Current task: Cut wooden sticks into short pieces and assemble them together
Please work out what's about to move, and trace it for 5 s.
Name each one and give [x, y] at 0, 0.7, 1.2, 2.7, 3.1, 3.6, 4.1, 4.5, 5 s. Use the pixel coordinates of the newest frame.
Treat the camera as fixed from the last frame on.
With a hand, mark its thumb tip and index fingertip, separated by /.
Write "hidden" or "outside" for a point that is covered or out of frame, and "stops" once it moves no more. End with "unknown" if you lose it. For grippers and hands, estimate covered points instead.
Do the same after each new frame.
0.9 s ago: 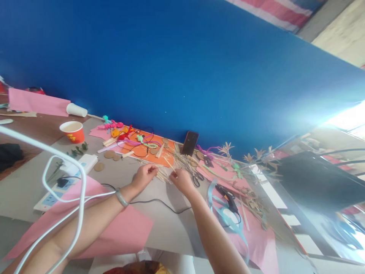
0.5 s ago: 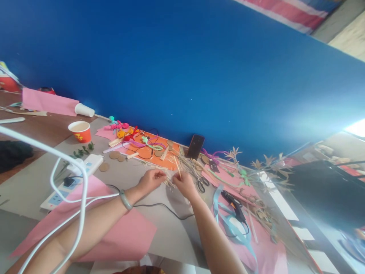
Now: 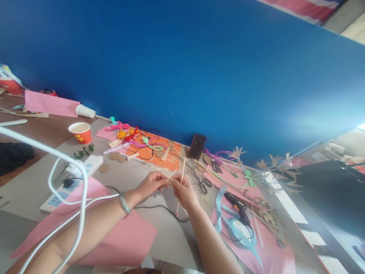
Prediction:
long thin wooden stick: [181, 185] [176, 191] [182, 191] [184, 187] [181, 187] [182, 187] [175, 193] [176, 193] [181, 191]
right hand: [172, 177]/[174, 180] [170, 180]/[172, 193] [176, 177]/[181, 191] [176, 176]/[180, 182] [172, 178]/[175, 183] [174, 180]/[176, 184] [169, 179]/[169, 191] [171, 178]/[171, 191] [179, 174]/[182, 187]

